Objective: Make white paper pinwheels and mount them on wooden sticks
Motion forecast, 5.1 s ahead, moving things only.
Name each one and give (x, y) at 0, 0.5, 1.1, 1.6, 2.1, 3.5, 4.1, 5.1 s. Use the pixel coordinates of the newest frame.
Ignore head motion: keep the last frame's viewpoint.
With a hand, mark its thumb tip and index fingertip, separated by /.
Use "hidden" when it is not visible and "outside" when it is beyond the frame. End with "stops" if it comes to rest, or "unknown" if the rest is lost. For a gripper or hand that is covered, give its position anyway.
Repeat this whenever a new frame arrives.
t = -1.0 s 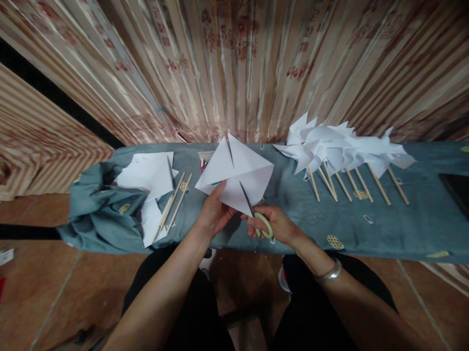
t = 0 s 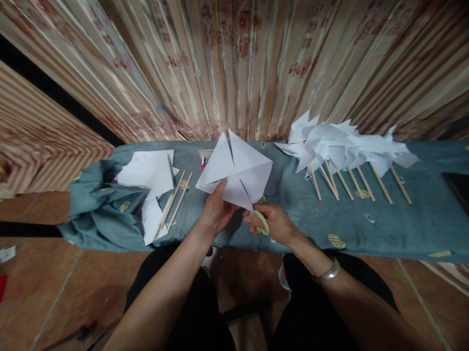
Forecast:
white paper square with diagonal slits: (236, 172) (220, 168) (250, 199) (253, 182) (243, 178) (230, 170) stops
scissors with light green handles: (254, 212) (266, 223) (290, 189) (290, 184) (274, 189) (258, 216) stops
left hand: (228, 179)/(233, 179) (213, 174)/(218, 172) (241, 196)/(242, 192) (218, 172)/(243, 180) (251, 192)/(241, 175) (236, 184)/(226, 168) (235, 183)/(224, 166) (237, 185)/(228, 170)
right hand: (241, 221)/(246, 221) (267, 235)/(261, 237) (274, 202)/(277, 188) (271, 189)/(275, 184) (258, 192)/(261, 190) (252, 224)/(248, 228) (248, 228)/(248, 227) (247, 229)/(249, 226)

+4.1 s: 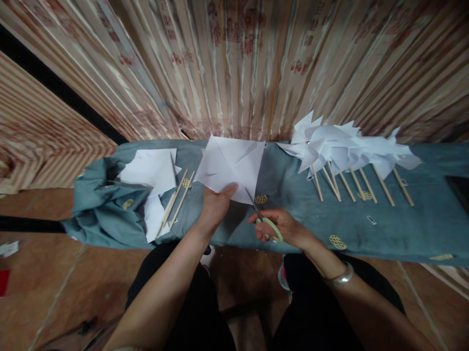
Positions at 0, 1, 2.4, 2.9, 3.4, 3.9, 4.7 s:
white paper square with diagonal slits: (232, 169) (235, 169) (242, 174) stops
left hand: (238, 183)/(227, 165) (240, 185)/(230, 169) (246, 190)/(237, 179) stops

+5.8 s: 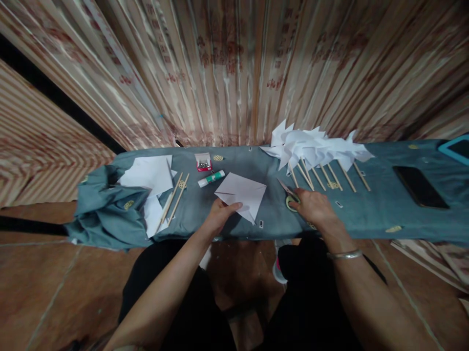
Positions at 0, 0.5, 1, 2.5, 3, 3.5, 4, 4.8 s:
green and white glue stick: (213, 177) (213, 177) (213, 177) (213, 179) (232, 183) (248, 179) (253, 175) (248, 180)
white glue stick cap: (202, 182) (202, 182) (202, 182) (203, 184) (220, 188) (205, 185) stops
left hand: (244, 204)/(239, 194) (227, 210)/(229, 194) (235, 209)/(238, 199) (205, 187)/(206, 180) (225, 191)/(226, 187) (211, 186)/(209, 181) (209, 185)/(212, 173) (245, 217)/(245, 201)
right hand: (292, 201)/(296, 198) (294, 201)/(295, 201) (255, 192)/(258, 180) (248, 181)/(245, 173) (233, 184)/(232, 183) (251, 172)/(249, 180) (252, 174)/(251, 178) (242, 184)/(246, 188)

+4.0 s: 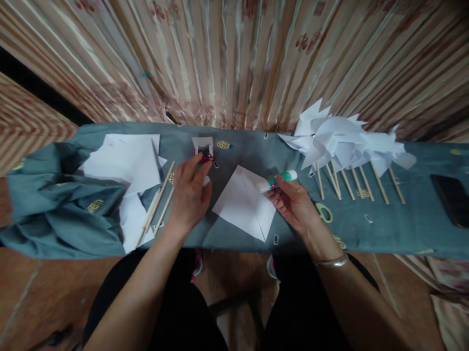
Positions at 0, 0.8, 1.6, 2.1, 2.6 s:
green and white glue stick: (278, 180) (266, 183) (257, 183) (254, 185) (255, 189)
left hand: (211, 185)/(217, 168) (257, 229)/(256, 207) (257, 228)/(257, 209) stops
right hand: (276, 177)/(271, 180) (257, 187)/(260, 190) (247, 189)/(255, 191) (245, 194)/(252, 196) (247, 199)/(251, 198)

